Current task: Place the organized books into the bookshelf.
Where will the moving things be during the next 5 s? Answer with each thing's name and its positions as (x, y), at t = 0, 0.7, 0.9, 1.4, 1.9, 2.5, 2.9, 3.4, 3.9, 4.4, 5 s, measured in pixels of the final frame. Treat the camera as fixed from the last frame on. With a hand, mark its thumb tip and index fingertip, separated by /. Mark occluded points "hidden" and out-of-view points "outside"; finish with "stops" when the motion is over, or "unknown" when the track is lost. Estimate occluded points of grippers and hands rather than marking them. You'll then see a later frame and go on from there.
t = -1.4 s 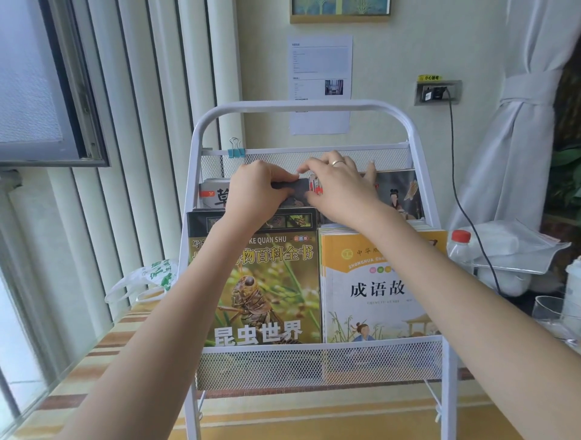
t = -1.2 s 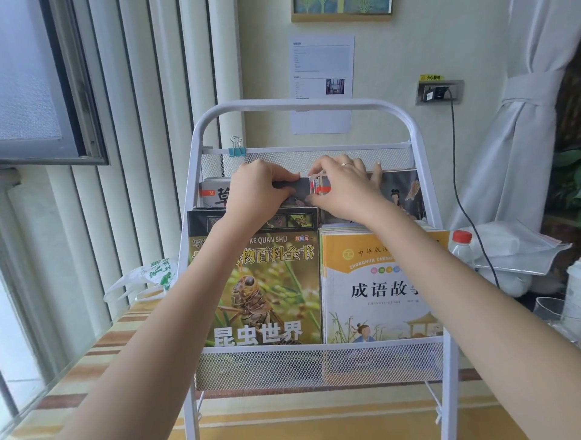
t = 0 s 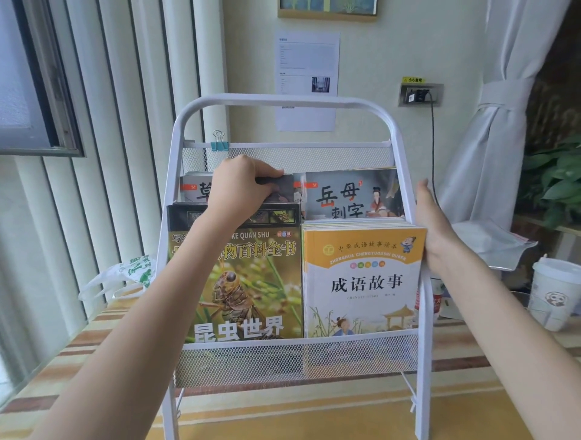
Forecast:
left hand: (275, 180)/(278, 166) (278, 173)/(283, 169) (285, 182)/(297, 167) (293, 200)/(304, 172) (289, 200)/(301, 168) (297, 197)/(296, 164) (304, 189)/(293, 182) (291, 180)/(292, 167) (288, 195)/(292, 175) (282, 188)/(292, 168) (314, 266)/(290, 237)
right hand: (418, 175)/(389, 195) (415, 196)/(391, 212) (430, 173)/(410, 176) (297, 199)/(311, 170) (322, 197)/(323, 170) (323, 191)/(321, 164) (311, 181)/(300, 163) (332, 169)/(331, 147) (393, 171)/(392, 188) (382, 195)/(392, 187) (323, 256)/(328, 218)

